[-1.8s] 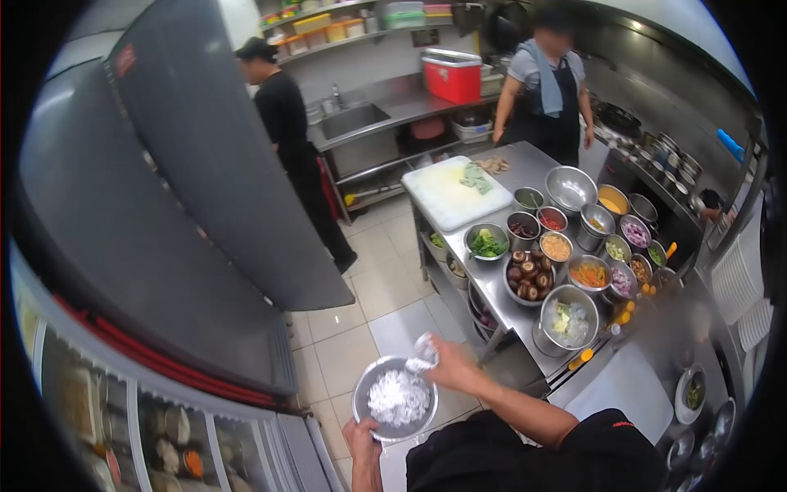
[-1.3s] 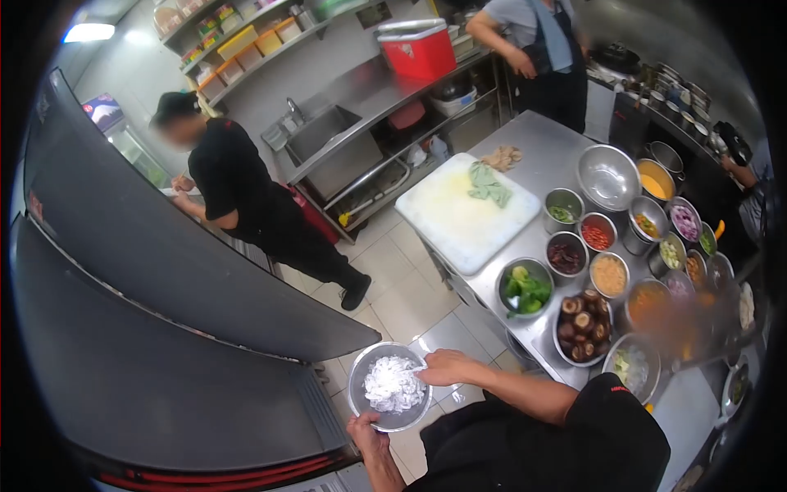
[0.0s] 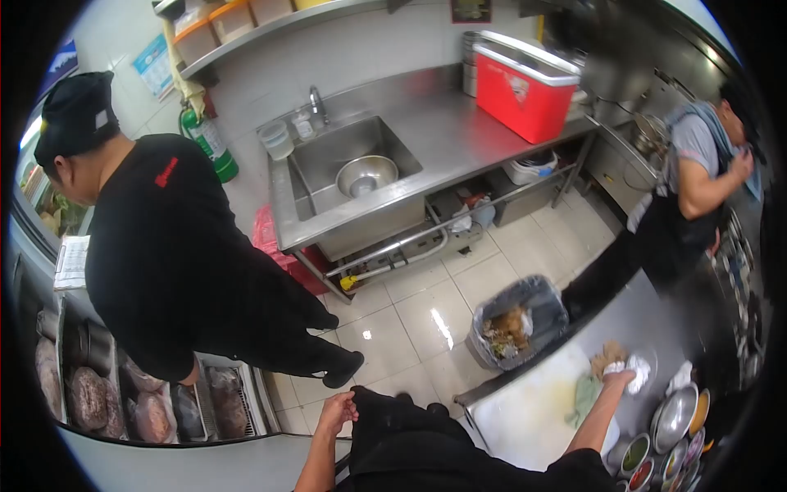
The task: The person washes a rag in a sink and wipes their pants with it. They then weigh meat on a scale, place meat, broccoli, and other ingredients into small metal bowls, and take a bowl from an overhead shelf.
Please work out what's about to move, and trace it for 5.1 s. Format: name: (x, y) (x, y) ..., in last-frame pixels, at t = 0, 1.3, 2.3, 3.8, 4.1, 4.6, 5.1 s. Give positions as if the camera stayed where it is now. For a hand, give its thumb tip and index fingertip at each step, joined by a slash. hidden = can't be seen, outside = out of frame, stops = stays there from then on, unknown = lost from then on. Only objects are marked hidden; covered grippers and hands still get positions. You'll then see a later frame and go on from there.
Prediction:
beige rag: hidden hidden hidden hidden hidden (257, 139) (331, 147)
left hand: (351, 390)/(351, 397) (325, 129)/(319, 133) (319, 147)/(325, 150) (183, 95)/(177, 98) (165, 106)/(157, 107) (249, 134)/(251, 138) (327, 142)/(332, 141)
right hand: (637, 363)/(632, 352) (386, 153)/(379, 155) (319, 147)/(316, 149) (353, 169)/(352, 172) (339, 157)/(340, 161) (315, 135)/(314, 146) (333, 140)/(333, 145)

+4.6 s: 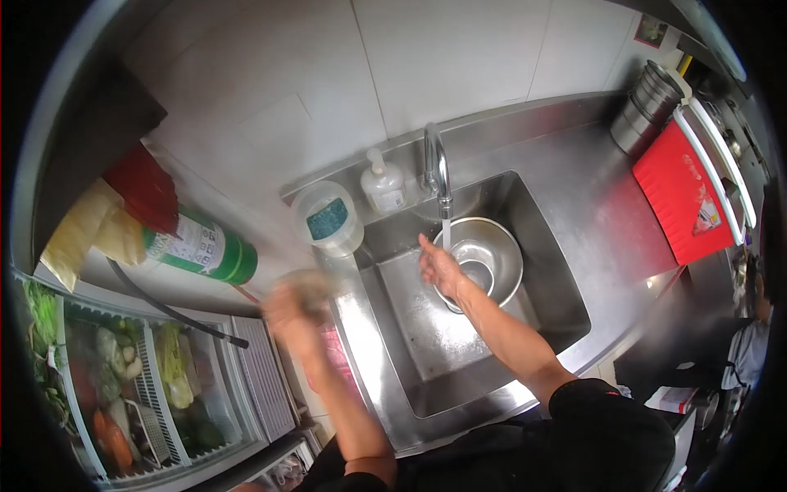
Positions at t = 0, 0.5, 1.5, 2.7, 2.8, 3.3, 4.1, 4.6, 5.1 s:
beige rag: (307, 293) (450, 256) (444, 282) (508, 349) (517, 361) (543, 377) (579, 397) (515, 436) (516, 418)
left hand: (283, 285)/(288, 283) (441, 243)/(450, 237) (428, 267)/(436, 258) (513, 320)/(523, 320) (520, 348)/(525, 342) (493, 363)/(494, 348) (583, 406)/(574, 398) (516, 426)/(513, 428) (522, 422)/(520, 421)
right hand: (422, 234)/(415, 248) (453, 240)/(450, 243) (439, 266)/(433, 260) (518, 350)/(503, 328) (517, 359)/(511, 338) (502, 367)/(500, 361) (579, 412)/(574, 405) (593, 445)/(590, 450) (629, 455)/(625, 464)

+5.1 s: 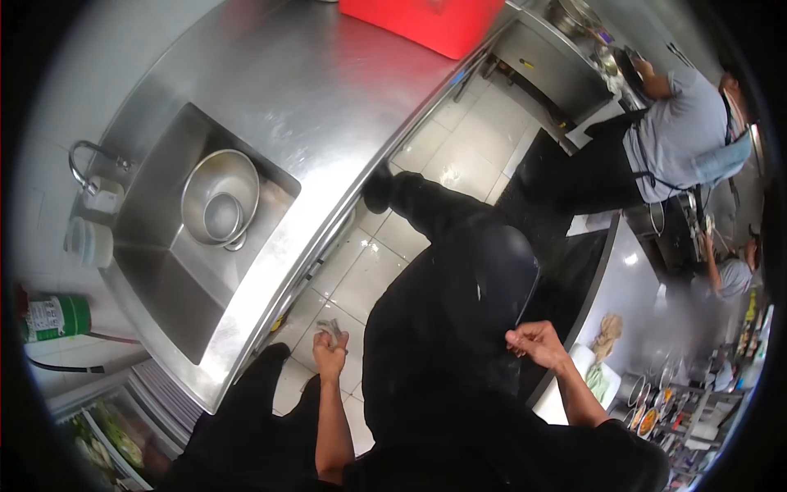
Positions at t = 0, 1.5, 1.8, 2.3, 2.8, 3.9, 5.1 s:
beige rag: (328, 331) (412, 193) (411, 185) (433, 204) (349, 191) (435, 206) (417, 194)
left hand: (341, 332)/(338, 333) (399, 194)/(402, 193) (407, 192)/(406, 200) (430, 213)/(428, 219) (346, 196)/(345, 194) (387, 238)/(399, 246) (328, 324)/(335, 332)
right hand: (508, 331)/(514, 345) (381, 184)/(382, 181) (376, 183)/(375, 181) (376, 184)/(380, 178) (430, 167)/(426, 174) (432, 194)/(416, 198) (352, 184)/(350, 177)

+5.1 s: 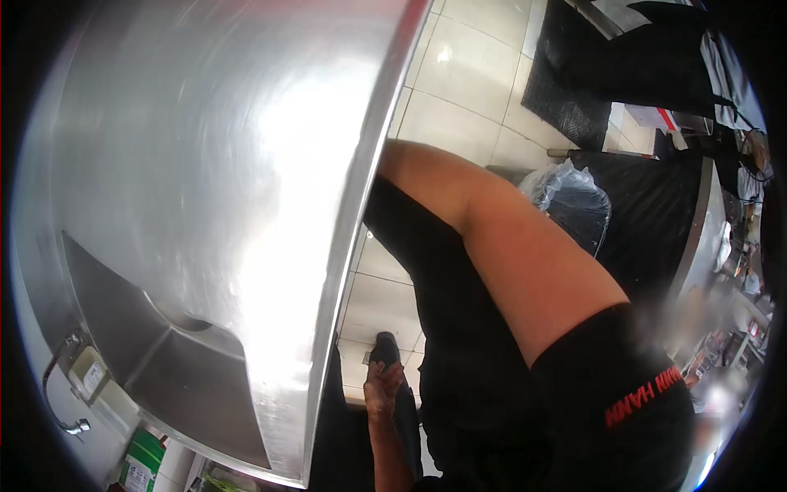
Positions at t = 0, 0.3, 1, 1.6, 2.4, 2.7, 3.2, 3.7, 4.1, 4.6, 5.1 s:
beige rag: (437, 148) (428, 136) hidden hidden (502, 295) (431, 319) (430, 157) (468, 210) (450, 206) (506, 315) (514, 321)
left hand: (372, 362)/(383, 359) (389, 368)/(396, 365) (384, 362)/(396, 356) (388, 370)/(399, 361) (448, 338)/(467, 259) (417, 315)/(415, 275) (433, 175)/(440, 164) (520, 238)/(521, 207) (481, 238)/(455, 212) (507, 343)/(509, 322) (525, 369)/(532, 344)
right hand: (326, 164)/(320, 151) (440, 133)/(440, 131) (315, 161)/(304, 135) (336, 141)/(335, 126) (542, 371)/(504, 315) (473, 170)/(465, 164) (415, 146)/(415, 146) (417, 141)/(420, 140) (421, 137)/(422, 138) (417, 136)/(420, 136) (410, 138)/(415, 139)

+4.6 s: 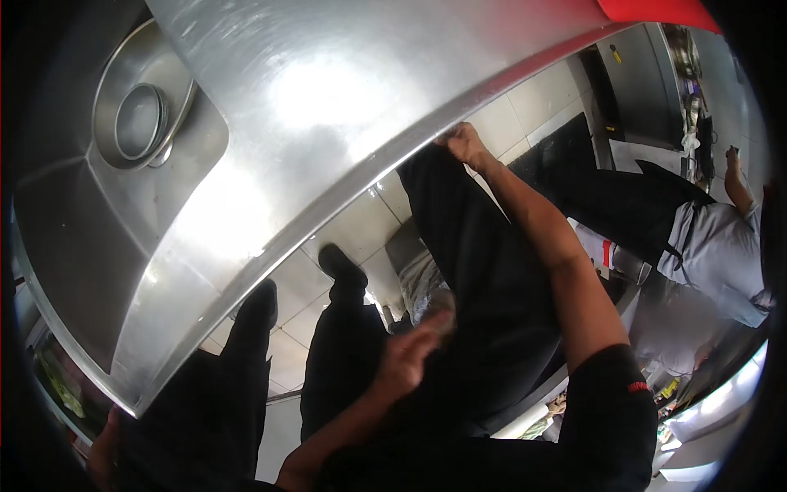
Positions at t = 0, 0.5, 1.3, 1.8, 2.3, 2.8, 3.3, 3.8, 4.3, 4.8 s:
beige rag: (437, 307) (462, 303) (495, 194) (481, 293) (403, 346) (432, 339) (522, 267) (486, 259) (395, 297) (374, 159)
left hand: (428, 334)/(436, 315) (454, 356)/(472, 330) (503, 210)/(477, 145) (472, 316)/(472, 308) (437, 374)/(421, 322) (328, 358)/(302, 337) (353, 448)/(317, 426) (374, 297)/(336, 259) (377, 402)/(358, 351) (369, 401)/(357, 348)
right hand: (430, 129)/(431, 132) (422, 128)/(424, 131) (416, 143)/(405, 135) (463, 144)/(465, 147) (395, 358)/(385, 342) (439, 330)/(433, 323) (518, 279)/(514, 282) (498, 280)/(488, 257) (391, 360)/(382, 325) (384, 180)/(380, 156)

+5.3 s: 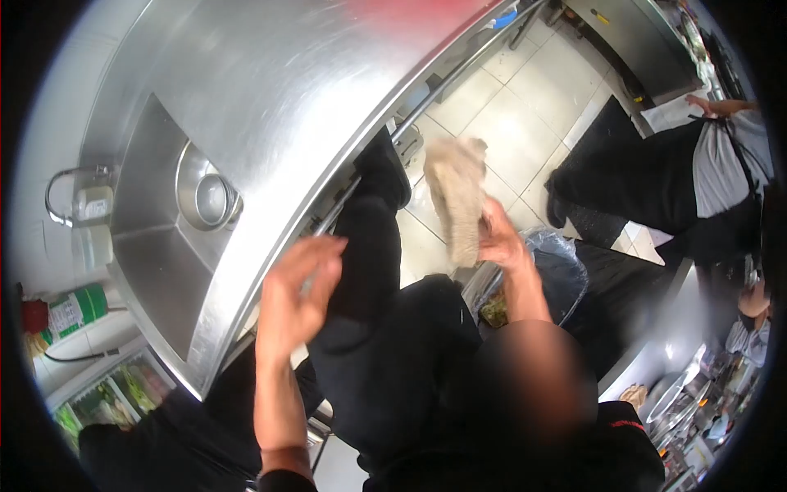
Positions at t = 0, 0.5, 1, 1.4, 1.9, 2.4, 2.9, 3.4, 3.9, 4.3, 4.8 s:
beige rag: (455, 197) (242, 287) (387, 223) (364, 208) (367, 252) (365, 185) (360, 156) (386, 139) (384, 132) (380, 127) (375, 121)
left hand: (341, 265)/(338, 243) (194, 340)/(206, 271) (397, 225)/(386, 209) (372, 199)/(385, 204) (393, 287)/(381, 243) (375, 173)/(376, 171) (372, 138)/(354, 137) (407, 148)/(407, 140) (379, 127)/(367, 112) (366, 211)/(364, 210) (388, 120)/(390, 113)
right hand: (465, 253)/(449, 191) (412, 223)/(407, 185) (403, 302)/(419, 302) (432, 285)/(452, 291) (487, 267)/(505, 275) (492, 261)/(515, 272) (523, 243)/(541, 251) (512, 237)/(531, 242) (517, 236)/(536, 241) (522, 224)/(537, 232) (522, 223)/(537, 234)

